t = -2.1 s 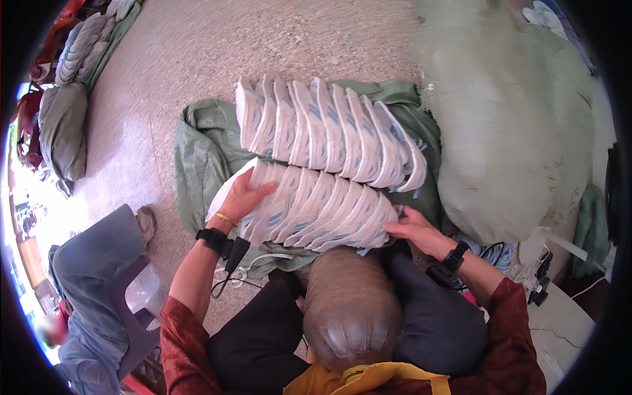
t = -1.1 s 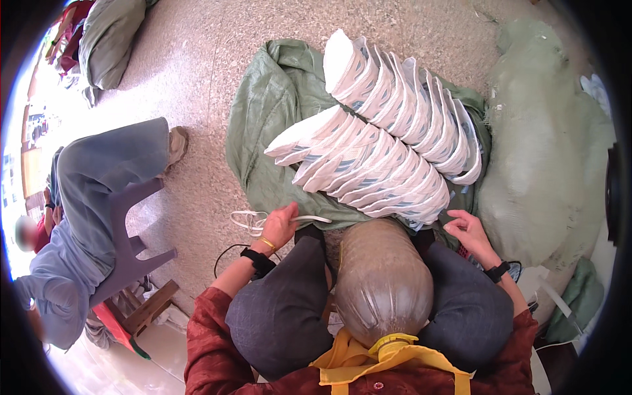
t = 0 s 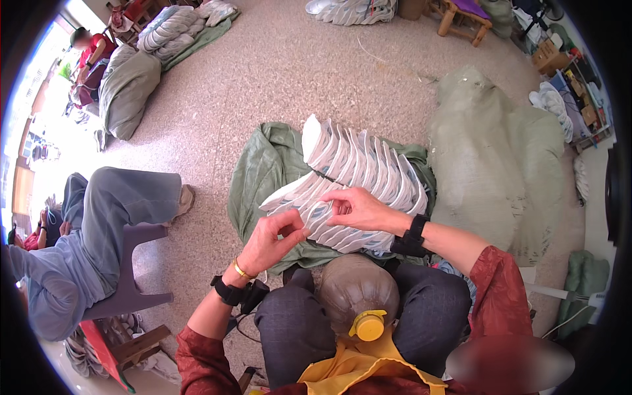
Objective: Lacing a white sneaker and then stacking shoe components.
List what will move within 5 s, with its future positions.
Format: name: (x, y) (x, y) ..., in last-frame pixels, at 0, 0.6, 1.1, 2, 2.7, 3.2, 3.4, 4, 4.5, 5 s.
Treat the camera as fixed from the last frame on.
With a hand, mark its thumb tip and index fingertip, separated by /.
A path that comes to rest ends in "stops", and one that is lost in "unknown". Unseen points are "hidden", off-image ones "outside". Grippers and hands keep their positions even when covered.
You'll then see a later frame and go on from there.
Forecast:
stack of white shoe uppers: (301, 196) (301, 196) (301, 196) (313, 201) (313, 202) (307, 201) stops
white string: (312, 215) (313, 247) (271, 241) (248, 216) (249, 218) (245, 220) stops
left hand: (306, 232)/(297, 234) (308, 245)/(307, 241) (221, 206)/(223, 202) (322, 212)/(304, 194) (320, 211)/(306, 196) (309, 211)/(296, 198) (305, 212)/(294, 199) (299, 211)/(294, 197) (298, 211)/(294, 197) (283, 205)/(289, 201)
right hand: (328, 220)/(322, 202) (314, 248)/(321, 252) (359, 204)/(359, 200) (363, 218)/(363, 205) (355, 207)/(358, 198) (351, 205)/(347, 197) (349, 201)/(348, 197) (339, 201)/(333, 199) (328, 201)/(321, 201) (327, 205)/(320, 206)

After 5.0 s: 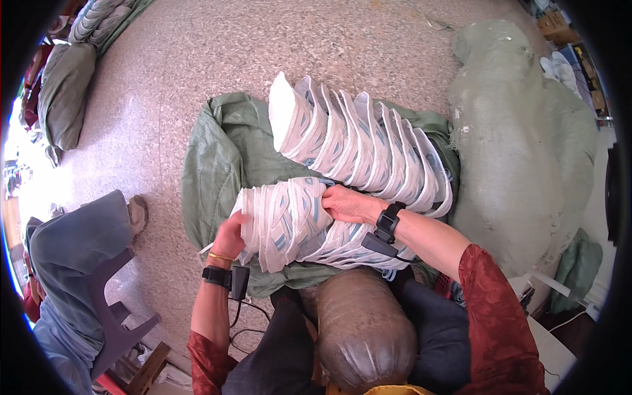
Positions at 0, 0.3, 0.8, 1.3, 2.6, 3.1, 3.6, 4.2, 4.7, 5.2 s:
stack of white shoe uppers: (281, 219) (284, 220) (281, 225) (279, 224) (280, 224) (280, 224) (280, 223) (277, 221) (276, 221) (269, 221)
white string: (206, 248) (209, 249) (215, 253) (215, 254) (217, 255) (218, 255) (216, 255) (215, 254) (216, 253) (209, 251)
left hand: (252, 217)/(260, 204) (265, 214)/(271, 204) (263, 209)/(278, 203) (267, 214)/(283, 204) (276, 212)/(287, 201) (274, 213)/(284, 201) (268, 212)/(279, 206) (279, 229)/(255, 214) (290, 231)/(253, 212) (278, 232)/(245, 206)
right hand: (314, 204)/(305, 206) (319, 205)/(314, 208) (306, 210)/(295, 190) (301, 213)/(291, 198) (296, 202)/(294, 191) (300, 199)/(302, 187) (313, 201)/(305, 182) (303, 202)/(297, 183) (299, 201)/(293, 186) (291, 206)/(281, 192)

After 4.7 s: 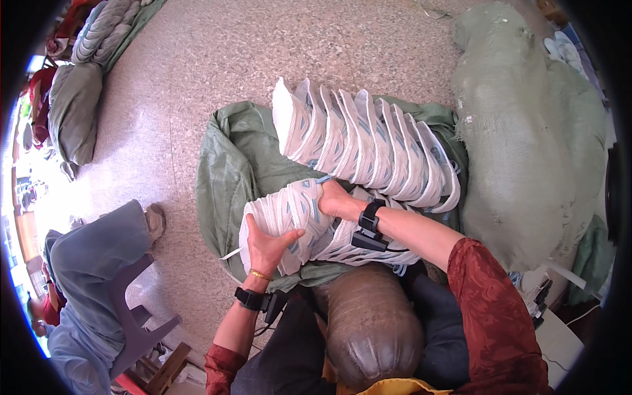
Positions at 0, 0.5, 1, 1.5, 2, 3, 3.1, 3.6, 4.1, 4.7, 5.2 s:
stack of white shoe uppers: (287, 221) (279, 222) (268, 217) (261, 212) (274, 212) stops
stack of white shoe uppers: (351, 242) (351, 242) (351, 242) (351, 242) (351, 242) (351, 242) (351, 242) (364, 228) stops
white string: (230, 255) (221, 253) (312, 199) (318, 212) (334, 215) (329, 196) (327, 195) (323, 198) (325, 213) stops
left hand: (299, 231)/(263, 214) (286, 232)/(254, 209) (276, 227)/(243, 203) (285, 227)/(249, 196) (292, 208)/(275, 183) (339, 216)/(340, 216) (344, 217)/(347, 214) (351, 224)/(356, 212) (366, 230)/(372, 213) (355, 212)/(359, 210) (357, 211)/(364, 211)
right hand: (308, 201)/(302, 187) (298, 207)/(288, 194) (318, 200)/(322, 198) (328, 208)/(331, 204) (351, 217)/(349, 208) (422, 243)/(422, 238) (416, 245)/(416, 243) (412, 239)/(408, 237) (397, 235)/(389, 226) (385, 235)/(382, 214) (386, 231)/(390, 212)

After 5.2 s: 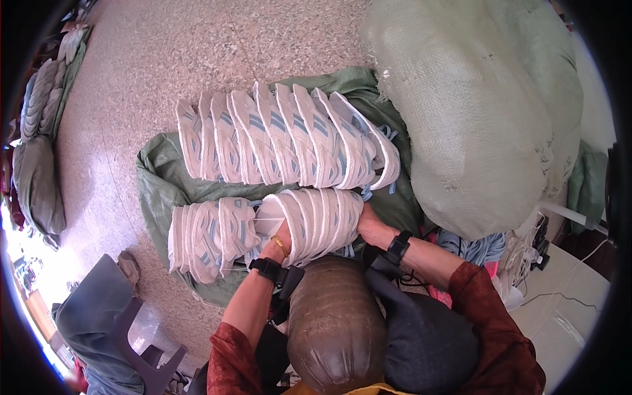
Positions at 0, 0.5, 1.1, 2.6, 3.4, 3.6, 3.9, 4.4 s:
stack of white shoe uppers: (212, 235) (212, 235) (212, 235) (212, 235) (194, 236) (188, 238) (184, 239) (180, 244)
stack of white shoe uppers: (316, 222) (318, 223) (308, 221) (288, 228) (297, 226) stops
white string: (269, 219) (269, 219) hidden hidden (238, 220) (246, 218) stops
left hand: (299, 207)/(310, 202) (307, 224)/(313, 208) (287, 227)/(286, 213) (229, 244)/(217, 234) (215, 237)/(201, 233) (211, 238)/(196, 234) (210, 236)/(195, 236) (219, 238)/(206, 243)
right hand: (336, 219)/(339, 197) (336, 213)/(336, 197) (339, 218)/(332, 200) (321, 223)/(309, 206) (328, 218)/(317, 206) stops

